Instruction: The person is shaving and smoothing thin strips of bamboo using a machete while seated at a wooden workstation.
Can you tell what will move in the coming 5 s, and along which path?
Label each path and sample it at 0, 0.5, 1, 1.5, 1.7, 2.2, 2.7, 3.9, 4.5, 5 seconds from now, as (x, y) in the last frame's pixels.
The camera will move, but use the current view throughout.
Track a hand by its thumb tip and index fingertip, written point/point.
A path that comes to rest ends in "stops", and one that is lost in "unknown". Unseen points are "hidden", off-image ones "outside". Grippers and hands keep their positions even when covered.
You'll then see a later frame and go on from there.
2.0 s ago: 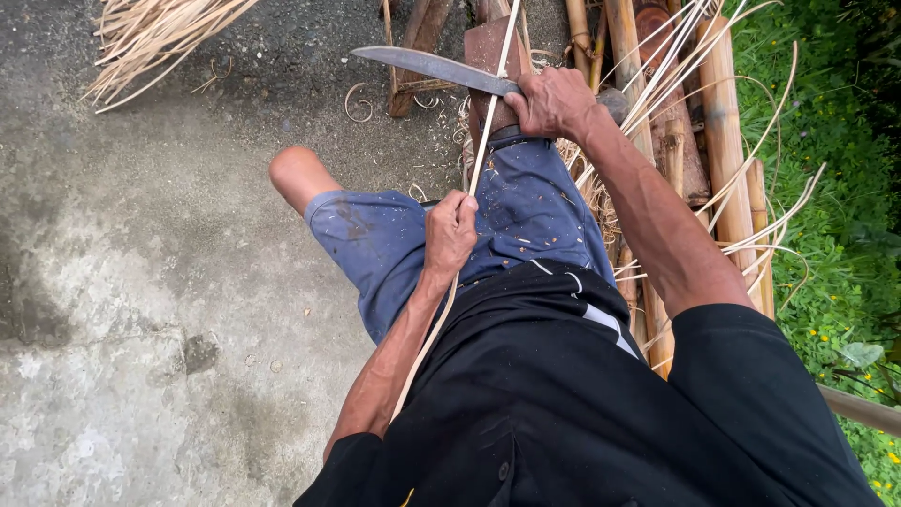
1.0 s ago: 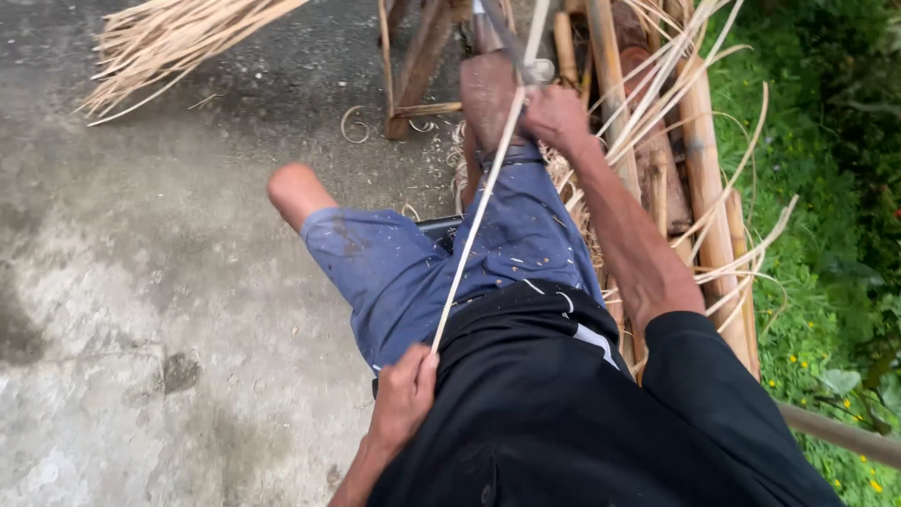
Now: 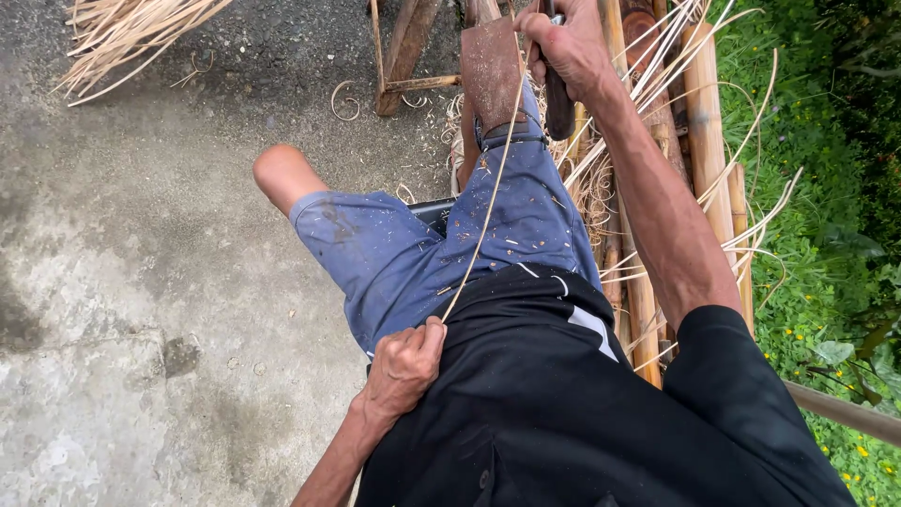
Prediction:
machete with dark handle: (550, 14) (552, 9) (570, 42) (491, 50) (485, 90) (491, 78) (490, 69) (491, 69) (502, 50) (484, 64)
long thin bamboo strip: (493, 200) (475, 179) (454, 223) (476, 157) (476, 152) (482, 171) (478, 192) (483, 183) (449, 221) (459, 173)
left hand: (438, 331)/(434, 327) (434, 322)/(429, 325) (449, 247)/(456, 250) (477, 156)/(479, 167) (475, 158)/(474, 168) (481, 185)/(480, 192) (470, 229)/(470, 234) (474, 210)/(476, 221) (438, 238)/(445, 254) (459, 179)/(465, 196)
right hand: (526, 25)/(520, 28) (516, 0)/(524, 25) outside/(520, 9) (524, 67)/(545, 87) (513, 102)/(538, 104) (513, 98)/(539, 102) (520, 91)/(542, 100) (515, 93)/(541, 100) (521, 77)/(543, 96) (513, 76)/(534, 85)

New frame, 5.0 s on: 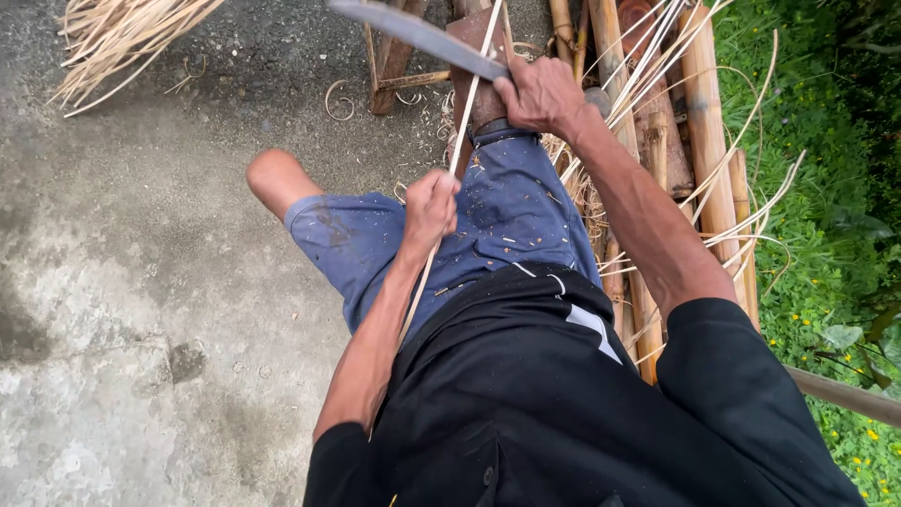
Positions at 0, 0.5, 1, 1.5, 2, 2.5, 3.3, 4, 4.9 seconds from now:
machete with dark handle: (472, 61) (472, 72) (477, 60) (469, 87) (474, 78) (471, 62) (535, 32) (524, 33) (420, 114)
long thin bamboo strip: (452, 172) (475, 144) (460, 179) (465, 171) (466, 183) (462, 199) (491, 185) (469, 188) (444, 163)
left hand: (451, 178)/(459, 195) (477, 142)/(484, 158) (458, 189)/(464, 202) (464, 182)/(469, 196) (464, 200)/(468, 212) (452, 236)/(455, 242) (449, 292)/(443, 300) (453, 270)/(447, 252) (446, 142)/(458, 127)
right hand: (502, 72)/(523, 80) (496, 85)/(521, 85) (500, 79)/(520, 81) (496, 98)/(525, 95) (499, 95)/(528, 94) (499, 83)/(518, 76) (509, 34)/(517, 39) (491, 40)/(503, 50) (479, 141)/(458, 70)

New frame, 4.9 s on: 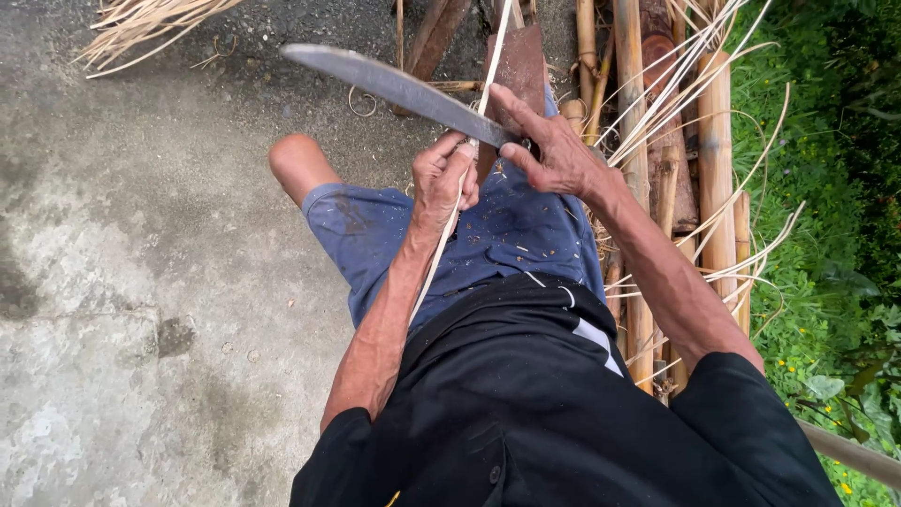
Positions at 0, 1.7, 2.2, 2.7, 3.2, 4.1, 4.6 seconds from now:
machete with dark handle: (450, 114) hidden (526, 13) (511, 24) (497, 72) (498, 66) (499, 84)
long thin bamboo strip: (466, 166) (461, 159) (472, 168) (477, 143) (487, 162) (491, 180) (490, 188)
left hand: (471, 146)/(484, 132) (465, 152)/(470, 170) (492, 124)/(499, 135) (478, 136)/(484, 150) (491, 123)/(497, 132) (499, 115)/(502, 123) (501, 115)/(504, 126)

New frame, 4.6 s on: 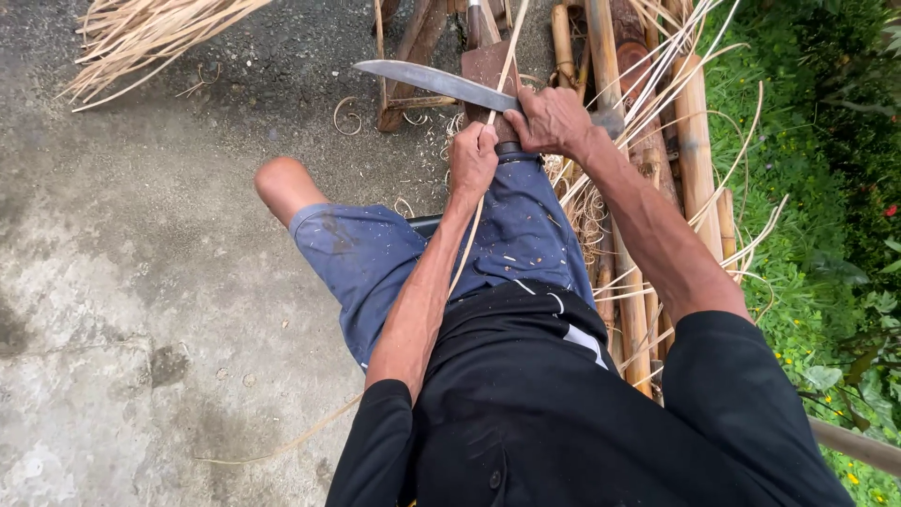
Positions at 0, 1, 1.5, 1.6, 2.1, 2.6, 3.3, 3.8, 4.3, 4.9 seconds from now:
machete with dark handle: (484, 96) (477, 95) (472, 103) (473, 98) (477, 103) (519, 71) (480, 93) (478, 97) stops
long thin bamboo strip: (481, 197) (476, 216) (469, 205) (470, 205) (463, 207) (450, 237) (478, 202) (471, 216) (469, 198) (463, 221)
left hand: (488, 125)/(491, 136) (484, 148)/(486, 159) (474, 170)/(479, 180) (471, 179)/(477, 188) (456, 211)/(465, 219) (447, 243)/(453, 259) (485, 134)/(494, 149) (480, 159)/(490, 173) (469, 199)/(476, 215) (460, 235)/(470, 249)
right hand: (507, 113)/(531, 111) (502, 116)/(523, 119) (498, 120)/(519, 117) (498, 117)/(518, 115) (501, 119)/(516, 98) (524, 86)/(530, 108) (507, 114)/(528, 111) (503, 114)/(522, 112) stops

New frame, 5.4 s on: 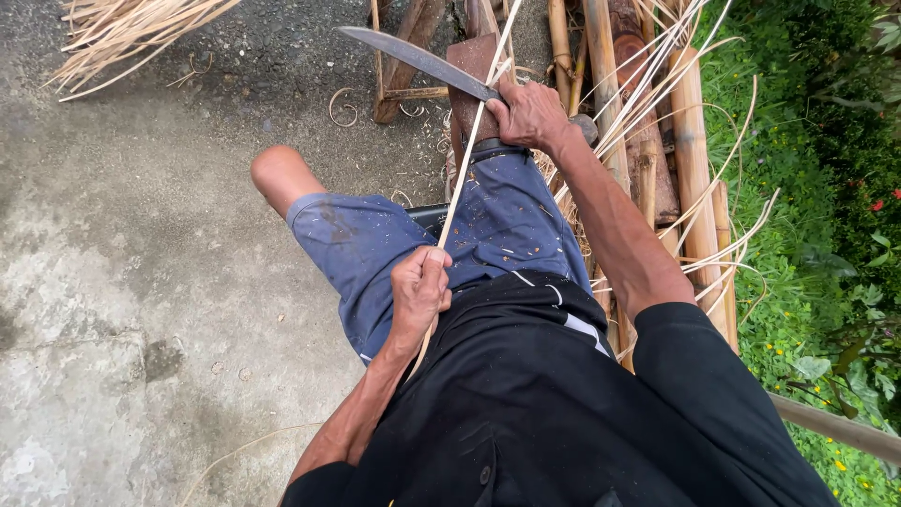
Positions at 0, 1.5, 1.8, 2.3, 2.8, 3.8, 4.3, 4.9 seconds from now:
machete with dark handle: (465, 82) (507, 65) (509, 72) (514, 71) (517, 74) (508, 67) (480, 105) (476, 96)
long thin bamboo strip: (446, 228) (434, 238) (449, 244) (461, 253) (429, 256) (433, 210) (460, 192) (466, 177)
left hand: (438, 252)/(450, 265) (420, 275)/(430, 282) (432, 284)/(426, 269) (443, 292)/(440, 284) (423, 280)/(426, 277) (447, 155)/(457, 167) (477, 132)/(475, 149) (475, 140)/(470, 155)
right hand: (492, 101)/(503, 96) (519, 85)/(535, 103) (519, 86)/(533, 110) (523, 82)/(534, 112) (525, 81)/(530, 114) (520, 83)/(531, 112) (501, 115)/(524, 110) (496, 111)/(520, 109)

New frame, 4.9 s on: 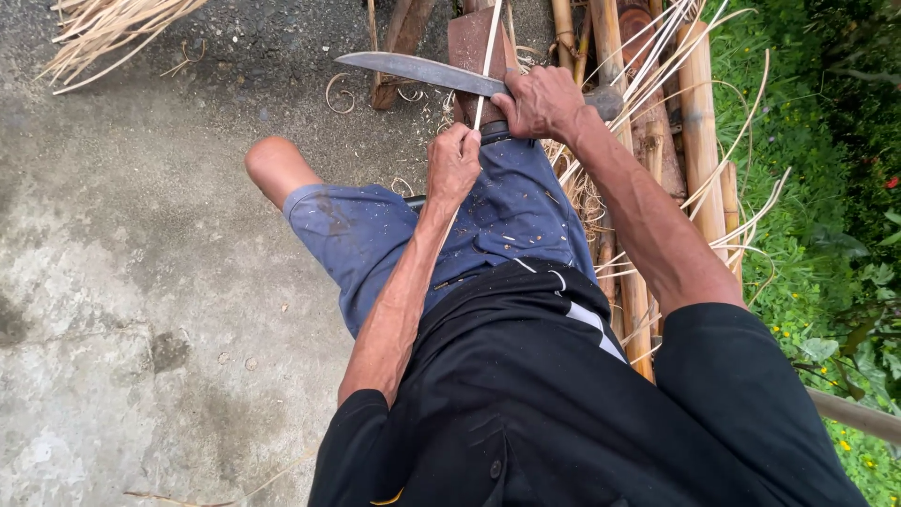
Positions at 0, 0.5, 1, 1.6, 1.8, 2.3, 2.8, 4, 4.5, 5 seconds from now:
machete with dark handle: (476, 85) (473, 82) (471, 71) (565, 19) (496, 49) (501, 51) (488, 58) (474, 76) stops
long thin bamboo strip: (467, 169) (472, 152) (467, 173) (478, 115) (500, 65) (454, 199) (475, 145) (478, 121) (482, 120) (478, 146)
left hand: (476, 131)/(470, 146) (474, 148)/(469, 164) (465, 191)/(463, 197) (481, 105)/(476, 119) (499, 66)/(497, 75) (437, 271)/(434, 273) (481, 104)/(479, 116) (484, 101)/(480, 112) (482, 119)/(480, 132) (477, 152)/(474, 164)
right hand: (497, 100)/(522, 98) (497, 100)/(520, 98) (501, 90)/(520, 88) (565, 46)/(561, 72) (526, 74)/(539, 92) (518, 77)/(534, 98) (512, 75)/(526, 88) (502, 93)/(523, 88) stops

